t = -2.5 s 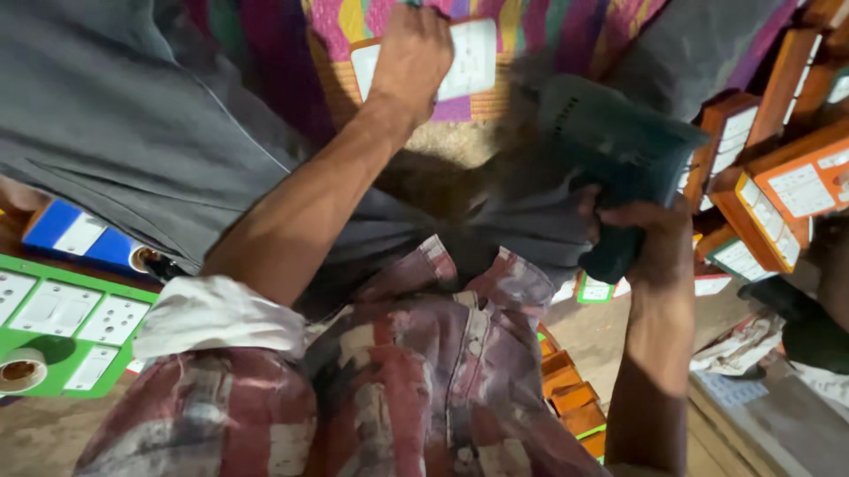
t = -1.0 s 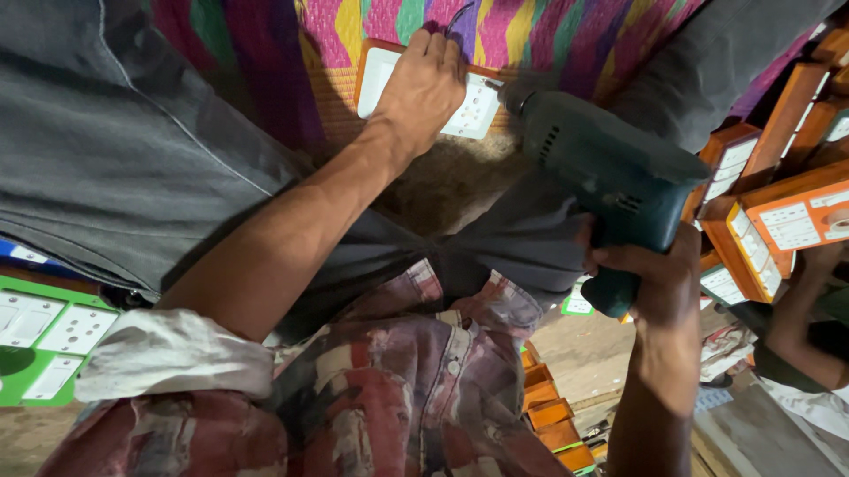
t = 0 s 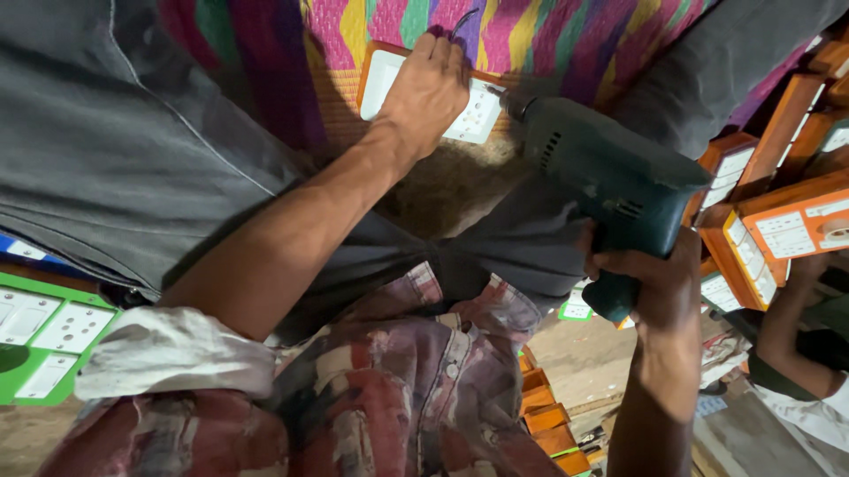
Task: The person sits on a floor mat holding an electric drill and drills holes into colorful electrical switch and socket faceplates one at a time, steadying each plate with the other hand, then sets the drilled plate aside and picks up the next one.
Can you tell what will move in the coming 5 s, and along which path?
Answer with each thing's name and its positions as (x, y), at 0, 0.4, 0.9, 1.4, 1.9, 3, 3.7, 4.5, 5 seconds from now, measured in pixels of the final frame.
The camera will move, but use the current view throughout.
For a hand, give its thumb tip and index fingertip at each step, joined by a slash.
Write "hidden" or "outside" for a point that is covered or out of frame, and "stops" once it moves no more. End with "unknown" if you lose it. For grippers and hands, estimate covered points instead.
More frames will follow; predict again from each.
teal electric drill: (614, 170) (615, 165) (613, 149) (587, 148) (614, 178) (614, 170) (613, 176) (590, 100) (606, 120)
small white switchboard with wooden box: (431, 95) (432, 96) (435, 97) (432, 94) (433, 95) (601, 240) (603, 234) outside (77, 385)
left hand: (427, 103)/(434, 71) (427, 111)/(436, 70) (426, 111)/(438, 75) (421, 100)/(439, 71) (421, 101)/(441, 63) (540, 271)/(595, 209) (563, 287)/(573, 210) outside (45, 373)/(72, 360)
right hand: (608, 264)/(595, 220) (615, 247)/(620, 214) (621, 234)/(610, 225) (593, 236)/(616, 219) (595, 242)/(591, 209) (583, 198)/(566, 182) (587, 201)/(570, 179) (577, 162)/(582, 146) (604, 170)/(598, 156)

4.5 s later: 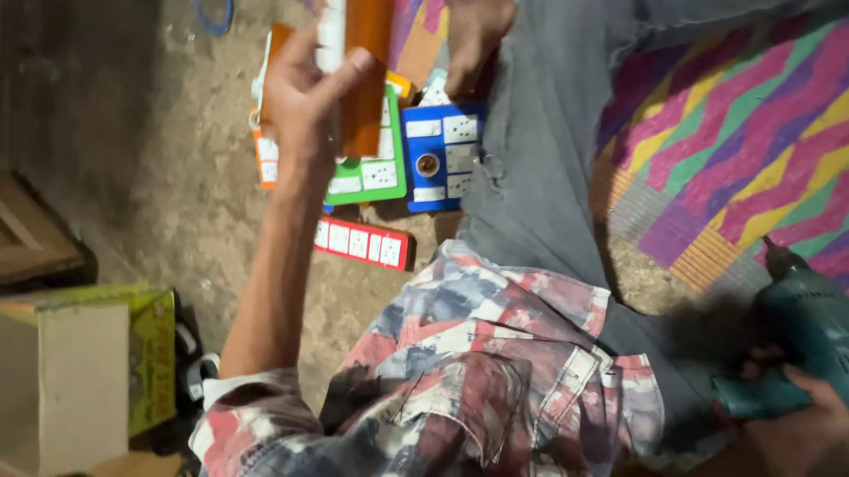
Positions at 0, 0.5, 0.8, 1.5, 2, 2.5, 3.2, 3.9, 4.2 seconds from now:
teal electric drill: (807, 331) (826, 337) (796, 333) (739, 333) hidden hidden hidden (749, 369) (784, 347)
small white switchboard with wooden box: (353, 66) (293, 230) hidden hidden hidden hidden hidden hidden hidden
purple switchboard with bulb holder: hidden hidden hidden hidden hidden outside outside outside (785, 145)
left hand: (354, 73)/(349, 44) (298, 208)/(303, 218) (482, 142)/(466, 150) outside unknown
right hand: (762, 381)/(775, 373) (803, 384)/(801, 370) (746, 365)/(749, 351) (707, 331)/(702, 336) (694, 304)/(696, 309) (635, 293)/(644, 298) (705, 274)/(698, 272) (791, 368)/(793, 358) (735, 365)/(738, 342)

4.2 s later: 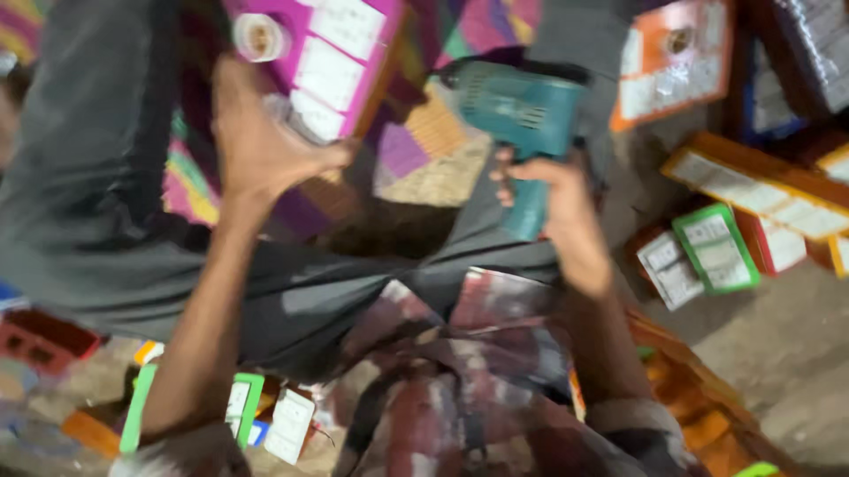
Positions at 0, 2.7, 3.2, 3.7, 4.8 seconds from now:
teal electric drill: (521, 117) (517, 148) (511, 142) (520, 163) (516, 77)
purple switchboard with bulb holder: (312, 53) hidden (381, 100) (389, 119) (397, 140)
right hand: (520, 170)/(506, 149) (534, 230)/(530, 206) (543, 229)/(542, 221) (547, 252)/(538, 218) (549, 161)/(534, 127)

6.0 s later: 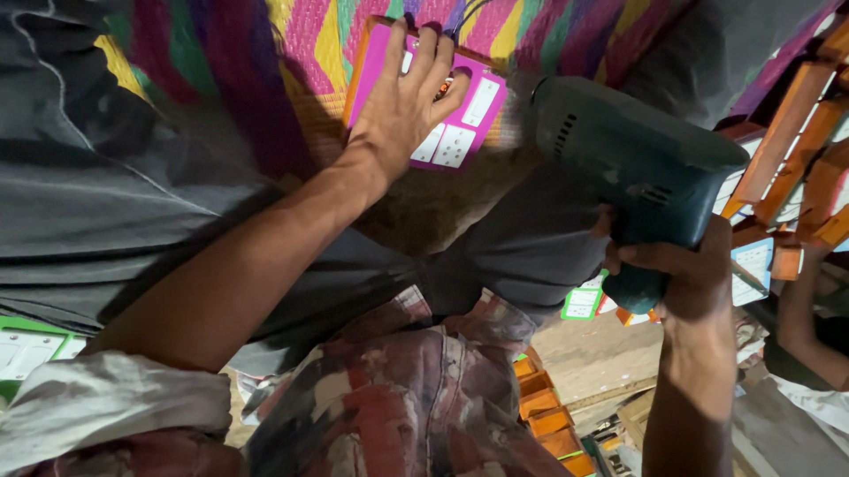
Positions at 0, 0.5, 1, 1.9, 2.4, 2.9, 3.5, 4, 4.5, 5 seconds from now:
teal electric drill: (637, 159) (637, 161) (633, 137) (598, 192) (592, 243) (573, 217) (578, 214) (577, 210) (568, 207) (552, 194)
purple switchboard with bulb holder: (426, 95) (427, 94) (426, 93) (427, 85) (461, 67) (497, 49) (499, 52) (498, 47) (497, 52) (499, 44)
left hand: (382, 119)/(467, 67) (380, 118)/(469, 67) (394, 120)/(463, 62) (393, 79)/(446, 5) unknown
right hand: (631, 255)/(617, 203) (634, 257)/(618, 204) (647, 223)/(636, 208) (591, 241)/(570, 205) (576, 320)/(570, 269) (560, 297)/(555, 254) (567, 294)/(562, 246) (570, 293)/(562, 246) (560, 290)/(554, 274) (553, 284)/(551, 281)

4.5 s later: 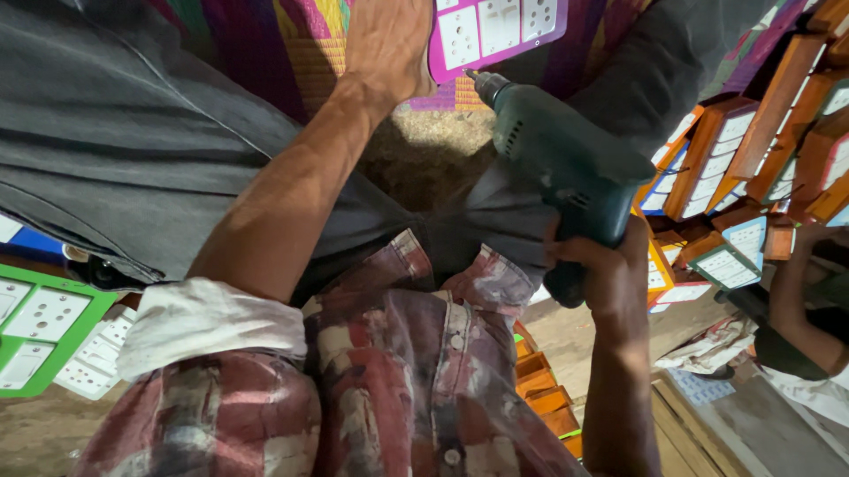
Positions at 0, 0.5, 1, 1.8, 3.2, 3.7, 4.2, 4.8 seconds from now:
teal electric drill: (573, 162) (556, 148) (553, 164) (625, 164) outside stops
purple switchboard with bulb holder: (496, 16) (498, 7) outside (495, 2) outside stops
left hand: (428, 82)/outside (414, 62)/outside (414, 59)/outside (440, 82)/outside (448, 90)/outside stops
right hand: (566, 248)/(559, 234) (558, 243)/(556, 239) (548, 250)/(543, 245) (612, 249)/(605, 207) (630, 103)/(613, 48) stops

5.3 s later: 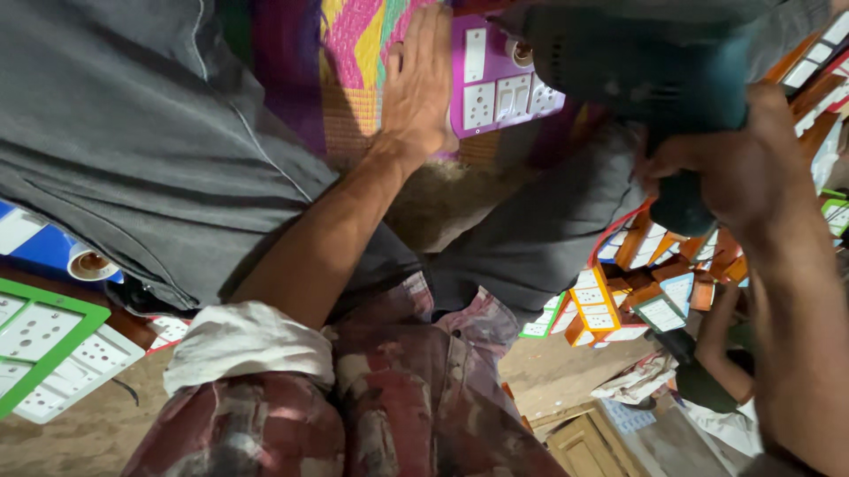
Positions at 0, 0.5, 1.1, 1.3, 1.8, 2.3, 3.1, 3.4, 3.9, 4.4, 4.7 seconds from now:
teal electric drill: (643, 64) (633, 54) (618, 53) (623, 52) (617, 49) (616, 46) (641, 67) (674, 130) (684, 120) (681, 125) (680, 127)
left hand: (449, 139)/(441, 15) (443, 133)/(441, 12) (424, 108)/(440, 9) (427, 110)/(439, 8) (427, 108)/(434, 11) (426, 111)/(434, 14) (431, 122)/(433, 16) (446, 138)/(439, 5) (443, 129)/outside (473, 108)/outside (486, 50)/outside
right hand: (656, 168)/(656, 138) (653, 152)/(654, 129) (634, 149)/(629, 131) (635, 149)/(628, 137) (636, 152)/(635, 130) (646, 145)/(665, 115) (655, 150)/(634, 115) (676, 209)/(671, 155) (663, 184)/(652, 169) (660, 181)/(654, 163) (659, 185)/(656, 157)

